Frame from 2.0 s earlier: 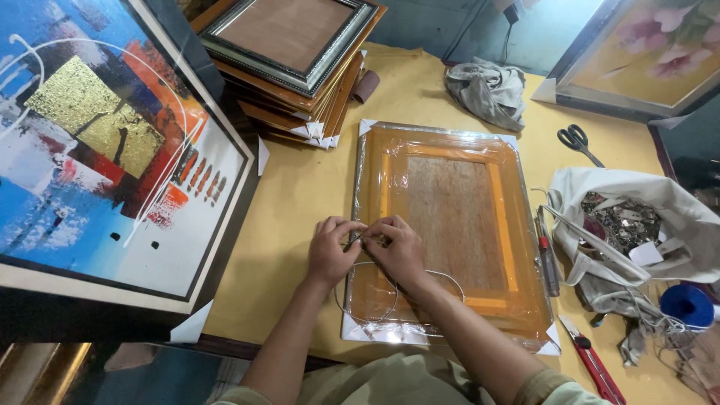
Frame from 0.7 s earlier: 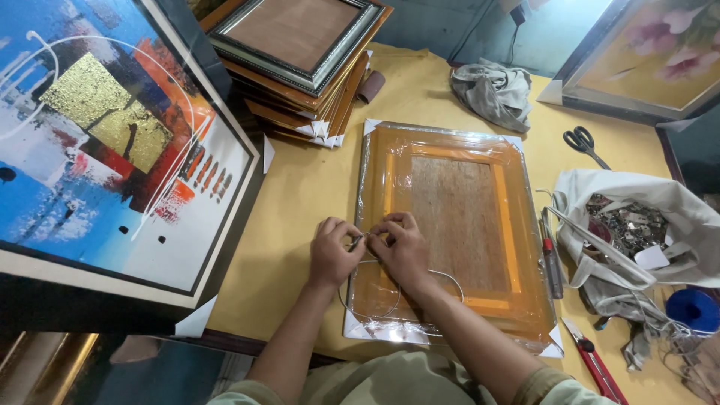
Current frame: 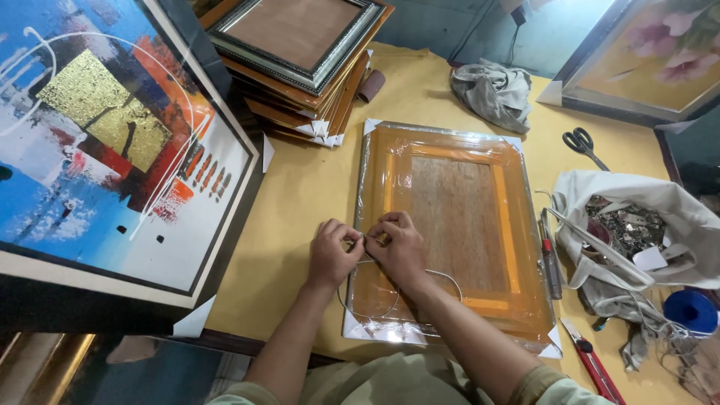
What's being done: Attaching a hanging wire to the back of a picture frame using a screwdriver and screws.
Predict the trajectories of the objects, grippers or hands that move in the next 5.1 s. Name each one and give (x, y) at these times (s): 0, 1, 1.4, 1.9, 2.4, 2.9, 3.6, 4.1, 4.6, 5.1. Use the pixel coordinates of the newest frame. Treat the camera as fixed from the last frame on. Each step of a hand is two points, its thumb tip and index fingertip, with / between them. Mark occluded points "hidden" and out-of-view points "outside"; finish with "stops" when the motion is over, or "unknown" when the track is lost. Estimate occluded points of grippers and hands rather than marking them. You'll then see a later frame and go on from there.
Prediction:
white hanging cord: (389, 281) (390, 283) (388, 283) (390, 282) (388, 282) (390, 282) (386, 279) (387, 264) (387, 268) (371, 254)
left hand: (360, 242)/(357, 240) (359, 241)/(360, 237) (358, 236)/(362, 232) (359, 234)/(355, 230) (361, 235)/(363, 233) (358, 229)/(357, 228) (346, 230)/(346, 228) (349, 236)/(352, 233) (362, 245)/(367, 242) (358, 238)/(364, 237)
right hand: (370, 241)/(373, 239) (370, 241)/(372, 238) (369, 242)/(370, 238) (368, 242)/(371, 235) (370, 241)/(372, 236) (370, 242)/(372, 236) (372, 237)/(371, 231) (407, 214)/(401, 210) (422, 268)/(429, 269) (370, 246)/(357, 215)

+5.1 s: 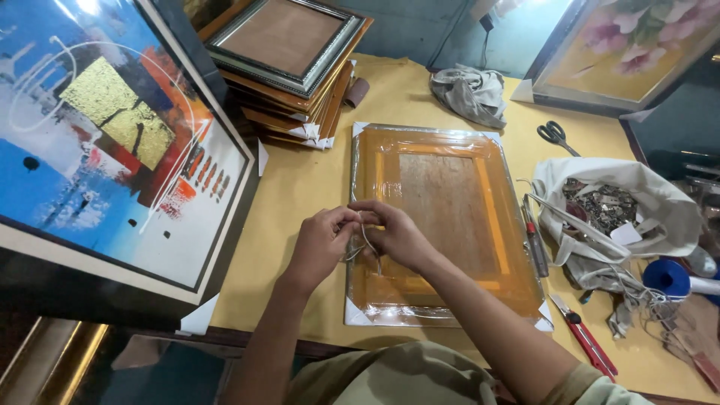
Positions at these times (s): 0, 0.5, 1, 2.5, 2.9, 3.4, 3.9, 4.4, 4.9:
white hanging cord: (367, 240) (366, 228) (406, 206) (423, 246) (422, 241) stops
left hand: (354, 225)/(359, 224) (350, 242)/(352, 221) (352, 236)/(357, 217) (338, 230)/(339, 229) (340, 228)/(342, 236) (350, 235)/(355, 249) (362, 232)/(359, 234) (338, 227)/(339, 233) (345, 217)/(350, 231)
right hand: (366, 233)/(352, 205) (374, 221)/(371, 197) (452, 196)/(463, 172) (501, 247)/(497, 235) (504, 247)/(504, 235) (507, 245)/(508, 234) (505, 246)/(506, 236) (517, 244)/(528, 237) (516, 242)/(525, 234)

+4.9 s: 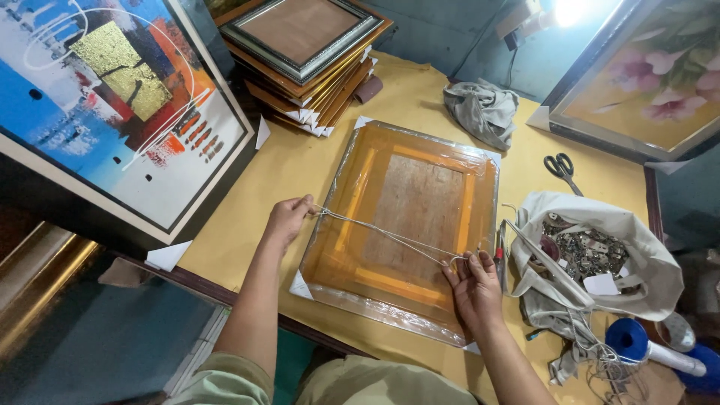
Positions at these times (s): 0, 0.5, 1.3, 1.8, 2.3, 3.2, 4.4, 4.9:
white hanging cord: (384, 232) (383, 233) (384, 234) (385, 233) (383, 231) (415, 232) (438, 224) (416, 260)
left hand: (312, 197)/(317, 210) (300, 222)/(300, 217) (303, 225)/(303, 224) (300, 214)/(305, 223) (315, 212)/(311, 209) (344, 224)/(328, 199) (341, 217)/(349, 213) (397, 229)/(411, 224)
right hand: (473, 259)/(483, 253) (470, 260)/(479, 254) (469, 258)/(478, 252) (468, 260)/(477, 252) (473, 259)/(482, 253) (512, 246)/(558, 225) (556, 219)/(585, 203) (519, 267)/(519, 259)

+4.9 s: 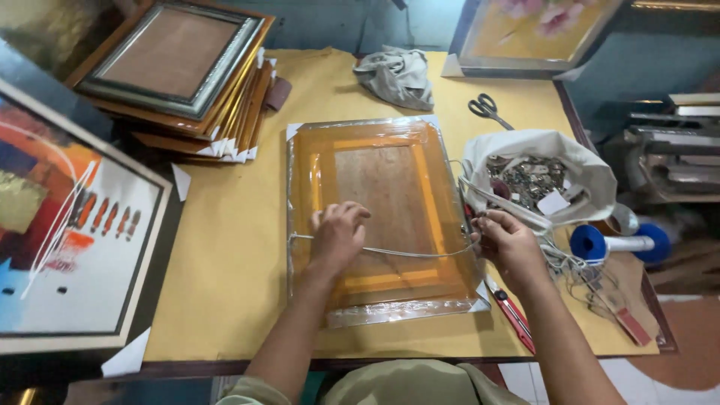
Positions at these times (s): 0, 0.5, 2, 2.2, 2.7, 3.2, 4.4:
white hanging cord: (388, 252) (365, 252) (371, 251) stops
left hand: (359, 229)/(370, 219) (460, 230)/(460, 225) stops
right hand: (482, 222)/(480, 215) (471, 236)/(477, 231) (467, 240)/(475, 235) (466, 239)/(475, 234) (465, 238)/(473, 231) stops

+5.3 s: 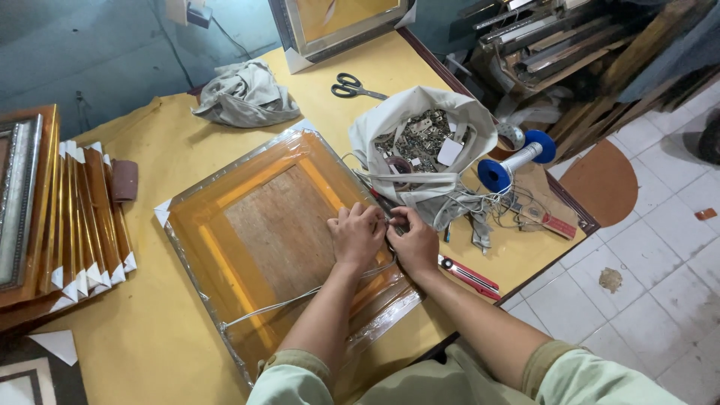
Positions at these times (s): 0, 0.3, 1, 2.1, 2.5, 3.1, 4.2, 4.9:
white hanging cord: (309, 292) (310, 293) (307, 296) (334, 283) (332, 283) (334, 283) (339, 276) (336, 277)

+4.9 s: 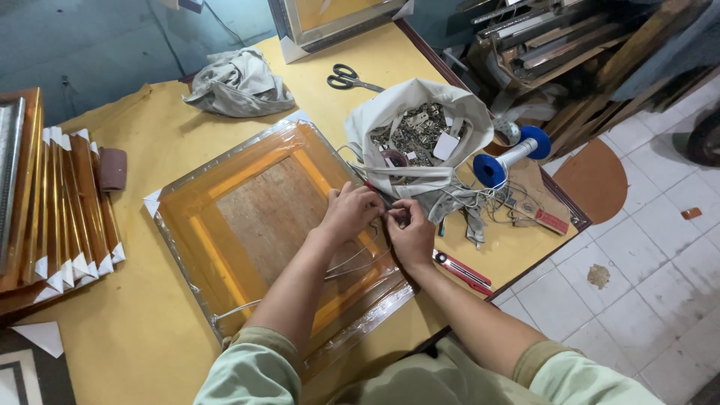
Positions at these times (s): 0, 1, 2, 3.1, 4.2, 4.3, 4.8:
right hand: (388, 216)/(394, 206) (388, 225)/(393, 218) (386, 222)/(390, 209) (385, 215)/(384, 212) (390, 227)/(394, 227) stops

